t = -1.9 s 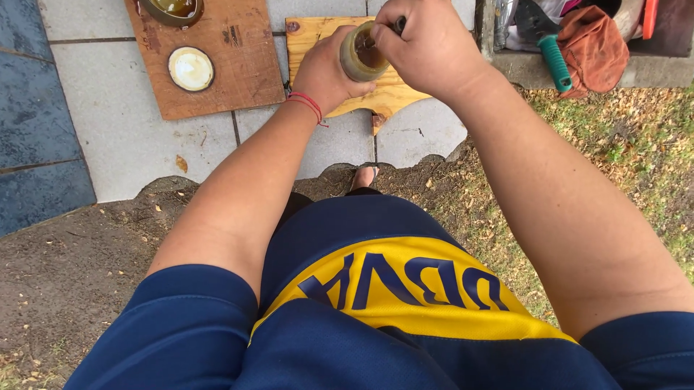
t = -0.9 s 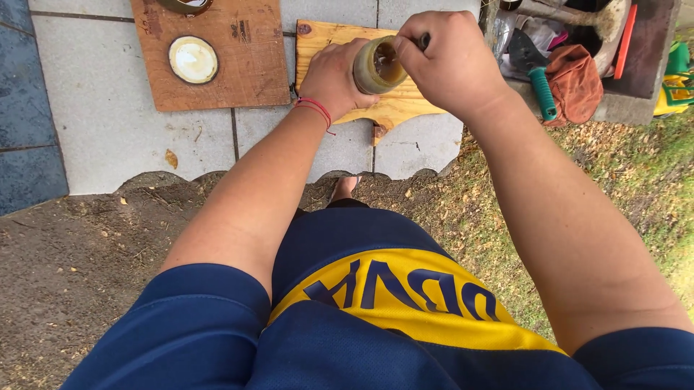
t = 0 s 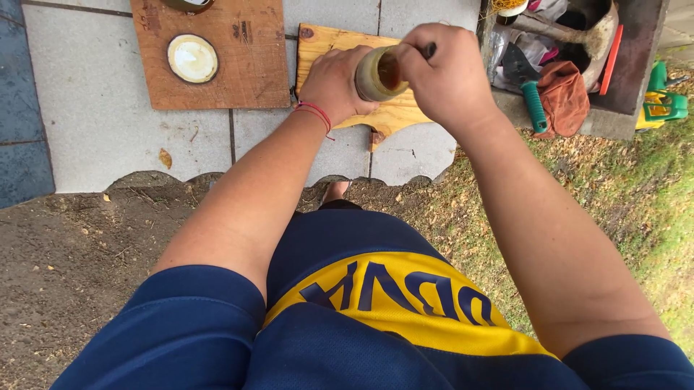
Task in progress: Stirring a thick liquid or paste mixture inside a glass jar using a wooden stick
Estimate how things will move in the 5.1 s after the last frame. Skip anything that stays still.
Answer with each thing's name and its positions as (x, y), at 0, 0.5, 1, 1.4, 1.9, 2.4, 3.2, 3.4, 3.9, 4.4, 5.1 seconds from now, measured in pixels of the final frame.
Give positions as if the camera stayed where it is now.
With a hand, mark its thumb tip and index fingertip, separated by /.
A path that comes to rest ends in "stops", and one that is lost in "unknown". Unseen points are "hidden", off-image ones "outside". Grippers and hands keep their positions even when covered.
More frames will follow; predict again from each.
dark wooden stirring stick: (414, 58) (412, 73) (414, 59) (414, 60) (408, 67) (405, 60) (407, 55) (412, 76) (408, 54) (410, 78) (412, 79)
right hand: (405, 50)/(398, 65) (402, 67)/(403, 85) (403, 52)/(402, 72) (409, 52)/(403, 68) (410, 62)/(398, 78) (401, 59)/(386, 77) (400, 50)/(391, 70) (407, 60)/(403, 85) (401, 48)/(390, 65) (404, 65)/(400, 88) (406, 70)/(402, 88)

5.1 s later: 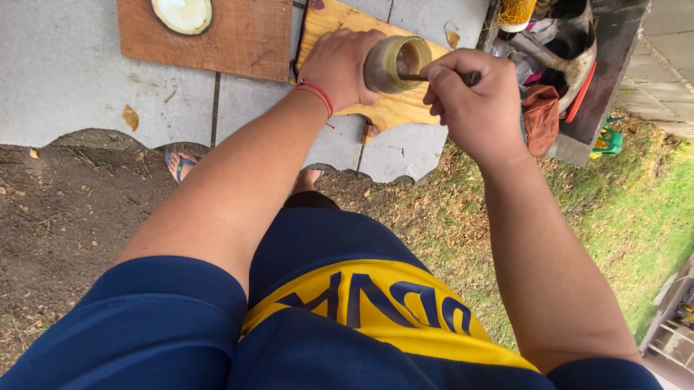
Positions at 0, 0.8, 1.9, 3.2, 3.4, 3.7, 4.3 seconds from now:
dark wooden stirring stick: (434, 78) (430, 70) (435, 84) (433, 46) (434, 57) (427, 60) (437, 65)
left hand: (376, 104)/(384, 48) (377, 106)/(383, 47) (376, 103)/(384, 47) (379, 103)/(384, 47) (378, 104)/(384, 47) (380, 105)/(384, 50) (400, 105)/(410, 37)
right hand: (430, 67)/(422, 85) (430, 59)/(422, 76) (431, 101)/(421, 97) (426, 42)/(414, 51) (418, 55)/(410, 62) (413, 57)/(408, 73) (443, 63)/(431, 74)

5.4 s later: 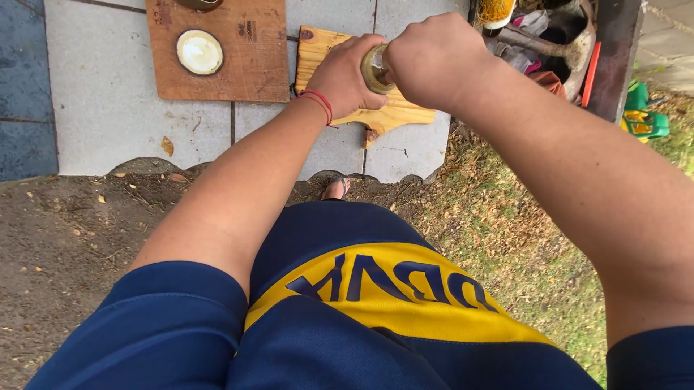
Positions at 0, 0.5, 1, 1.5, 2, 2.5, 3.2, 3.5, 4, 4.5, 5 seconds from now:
dark wooden stirring stick: (387, 71) (392, 60) (399, 77) (395, 53) (397, 74) (412, 60) (439, 59) (437, 65) (416, 63) (392, 77) (389, 58)
right hand: (415, 66)/(422, 73) (402, 56)/(420, 65) (414, 64)/(431, 77) (405, 52)/(421, 62) (421, 68)/(431, 81) (425, 58)/(450, 73) (474, 62)/(499, 62) (474, 63)/(500, 75) (440, 60)/(457, 70) (404, 64)/(421, 82) (392, 56)/(407, 64)

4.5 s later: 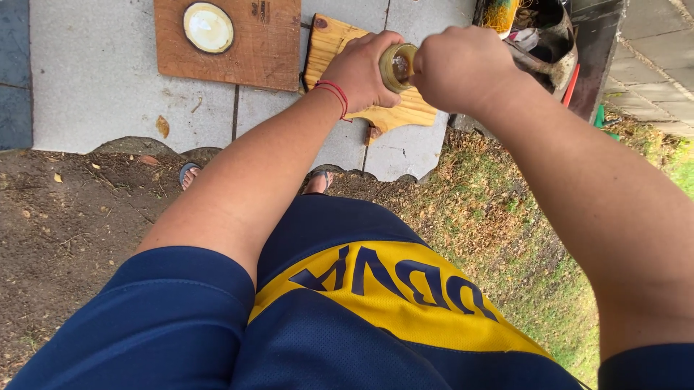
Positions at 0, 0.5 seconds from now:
dark wooden stirring stick: (411, 77) (409, 58)
right hand: (425, 65)/(439, 85) (413, 57)/(426, 66)

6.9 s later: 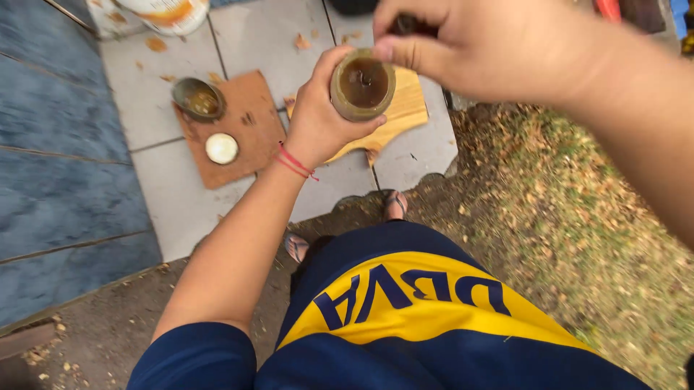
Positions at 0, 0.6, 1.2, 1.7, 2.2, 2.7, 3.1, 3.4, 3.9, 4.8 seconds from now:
glass jar of brown liquid: (362, 86) (356, 113) (362, 112) (370, 107) stops
dark wooden stirring stick: (390, 46) (365, 99) (356, 98) (361, 89) (367, 110) (360, 87) (362, 90) (364, 100) (358, 89) (368, 87)
left hand: (383, 121)/(352, 52) (370, 131)/(352, 99) (369, 137)/(357, 102) (374, 137)/(359, 98) stops
right hand: (379, 51)/(383, 43) (354, 90)/(353, 90) (386, 85)/(378, 94) (376, 79)/(393, 85) (369, 106)/(395, 111) (367, 80)/(391, 84) (368, 85)/(393, 89) (366, 94)/(391, 104) (367, 76)/(391, 91) (378, 77)/(401, 88)

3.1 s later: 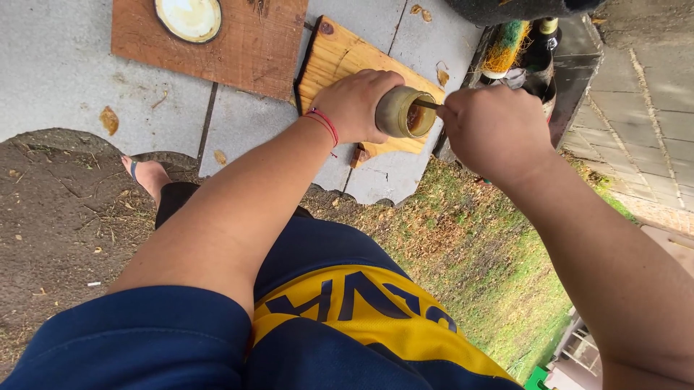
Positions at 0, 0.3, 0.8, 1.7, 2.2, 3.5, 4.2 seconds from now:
dark wooden stirring stick: (433, 106) (425, 117) (436, 105) (451, 116) (440, 111) (489, 139) (447, 129)
right hand: (445, 109)/(465, 136) (434, 114)/(450, 146) (456, 102)/(469, 142) (473, 120)/(482, 149) (450, 115)/(471, 144) (546, 159)/(551, 180) (468, 128)/(489, 165)

